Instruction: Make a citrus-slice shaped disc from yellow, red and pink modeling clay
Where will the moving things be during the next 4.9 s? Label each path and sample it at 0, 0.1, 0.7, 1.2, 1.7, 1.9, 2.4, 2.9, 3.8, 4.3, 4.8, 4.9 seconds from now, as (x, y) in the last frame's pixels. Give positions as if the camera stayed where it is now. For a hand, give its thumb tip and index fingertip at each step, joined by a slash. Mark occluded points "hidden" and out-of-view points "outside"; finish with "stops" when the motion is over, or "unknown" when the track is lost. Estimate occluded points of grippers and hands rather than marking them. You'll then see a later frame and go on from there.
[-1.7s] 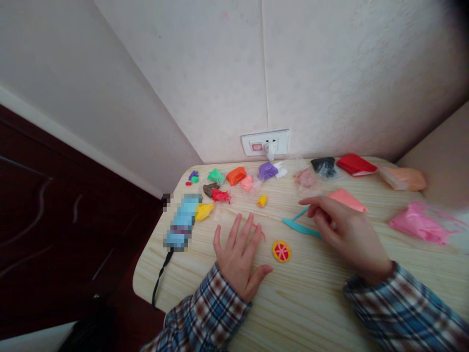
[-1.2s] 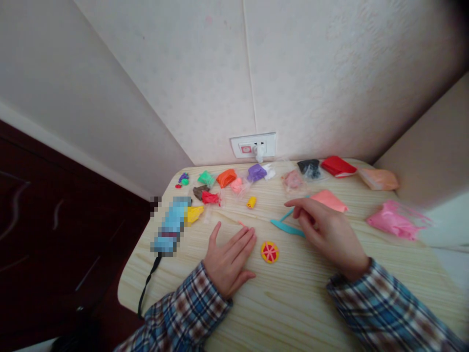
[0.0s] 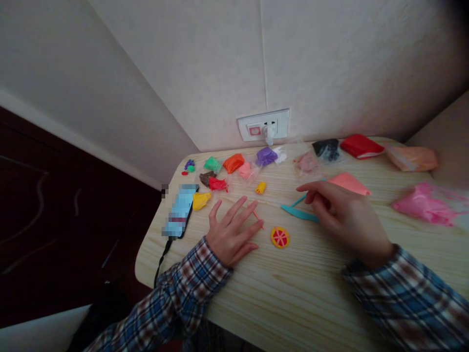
thin pink clay strand: (256, 215) (255, 213) (260, 215) (257, 219) (258, 224) (257, 226) (248, 223) (255, 224) (251, 223) stops
left hand: (259, 246)/(264, 223) (259, 246)/(264, 223) (261, 246)/(267, 223) (256, 243)/(264, 225) (252, 222)/(263, 216) (253, 219)/(258, 216) (237, 220)/(248, 215) (241, 235)/(255, 228) (252, 240)/(264, 223) (245, 231)/(257, 222) (226, 221)/(235, 201) (228, 217)/(234, 195)
right hand: (313, 197)/(298, 191) (312, 197)/(298, 192) (311, 197)/(297, 192) (310, 197)/(297, 192) (311, 199)/(298, 193) (310, 199)/(297, 193) (312, 199)/(298, 192) (315, 198)/(299, 192) (323, 194)/(303, 182) (313, 198)/(294, 191) (321, 197)/(302, 180) (317, 197)/(302, 175)

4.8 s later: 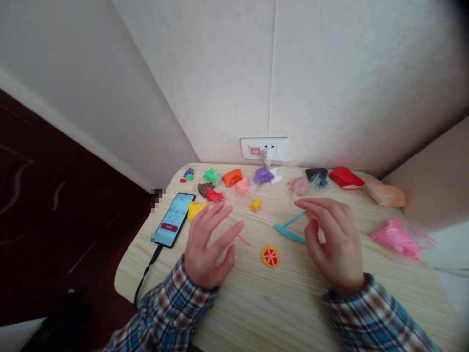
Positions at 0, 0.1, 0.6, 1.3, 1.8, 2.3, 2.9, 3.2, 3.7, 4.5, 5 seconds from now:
left hand: (223, 232)/(234, 214) (225, 228)/(234, 207) (230, 226)/(240, 208) (232, 237)/(244, 233) (232, 237)/(245, 234) (231, 235)/(244, 231) (236, 244)/(246, 228) (234, 241)/(245, 226) (233, 236)/(244, 225) (238, 241)/(247, 229) (238, 243)/(248, 231)
right hand: (312, 218)/(296, 201) (308, 218)/(297, 196) (288, 229)/(268, 212) (297, 224)/(285, 226) (297, 225)/(286, 226) (298, 224)/(286, 226) (302, 238)/(287, 244) (299, 237)/(286, 242) (310, 223)/(294, 228) (313, 221)/(297, 223) (309, 220)/(295, 223)

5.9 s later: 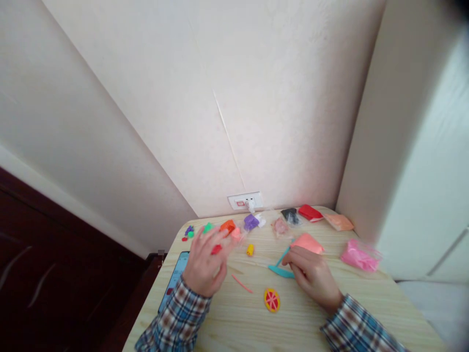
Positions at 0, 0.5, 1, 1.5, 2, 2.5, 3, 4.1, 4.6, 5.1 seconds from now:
left hand: (219, 253)/(231, 236) (227, 260)/(235, 238) (216, 282)/(225, 261) (228, 299)/(242, 282) (241, 304)/(249, 286) (243, 306)/(250, 289) (240, 306)/(249, 290) (235, 295)/(243, 275) (234, 294)/(243, 277) (234, 283)/(244, 270)
right hand: (293, 258)/(284, 266) (285, 260)/(276, 264) (295, 253)/(282, 244) (284, 259)/(274, 258) (291, 253)/(280, 249) (290, 255)/(280, 255) (291, 254)/(282, 254) (287, 248)/(279, 252) (289, 249)/(281, 253) (298, 249)/(292, 254)

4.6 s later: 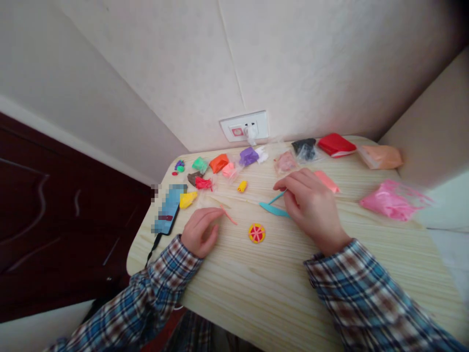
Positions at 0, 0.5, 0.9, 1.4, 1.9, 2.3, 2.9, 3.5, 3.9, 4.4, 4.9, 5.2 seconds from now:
thin pink clay strand: (229, 217) (229, 217) (229, 217) (230, 222) (230, 223) (234, 222) (232, 226) stops
left hand: (217, 229)/(228, 215) (218, 220)/(228, 210) (221, 236)/(227, 214) (226, 257)/(229, 216) (227, 253)/(229, 215) (230, 243)/(233, 210) (226, 248)/(231, 216) (229, 248)/(234, 218) (230, 252)/(234, 219) (233, 255)/(237, 218) (231, 252)/(235, 216) (233, 257)/(241, 223)
right hand: (288, 192)/(276, 195) (301, 193)/(291, 197) (296, 194)/(287, 196) stops

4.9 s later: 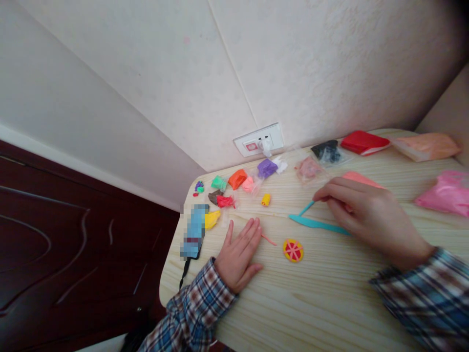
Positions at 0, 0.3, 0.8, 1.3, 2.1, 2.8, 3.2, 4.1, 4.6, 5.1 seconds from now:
thin pink clay strand: (267, 239) (266, 241) (268, 242) (262, 235) (258, 239) (257, 238) (253, 242) (249, 230) (252, 222) (250, 227)
left hand: (266, 270)/(264, 229) (269, 276)/(271, 237) (268, 281)/(268, 239) (256, 262)/(253, 223) (253, 261)/(254, 226) (246, 255)/(244, 222) (251, 259)/(252, 227) (264, 286)/(268, 246) (266, 279)/(270, 242) (256, 281)/(265, 252)

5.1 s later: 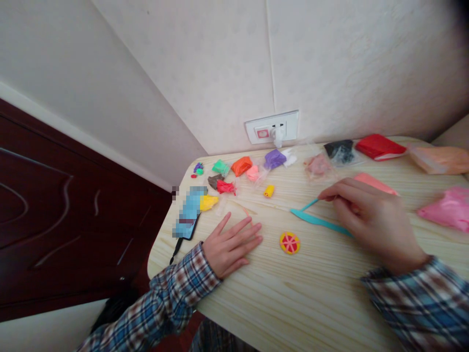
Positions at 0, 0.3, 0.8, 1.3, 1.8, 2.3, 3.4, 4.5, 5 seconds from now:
thin pink clay strand: (247, 215) (254, 219) (250, 219) (247, 221) (254, 221) (260, 221) (255, 218) (263, 220) (256, 224)
left hand: (248, 267)/(259, 241) (250, 266)/(261, 240) (250, 267)/(261, 240) (251, 265)/(261, 238) (246, 260)/(259, 233) (249, 251)/(261, 232) (245, 247)/(258, 228) (254, 244)/(264, 224) (251, 244)/(260, 223)

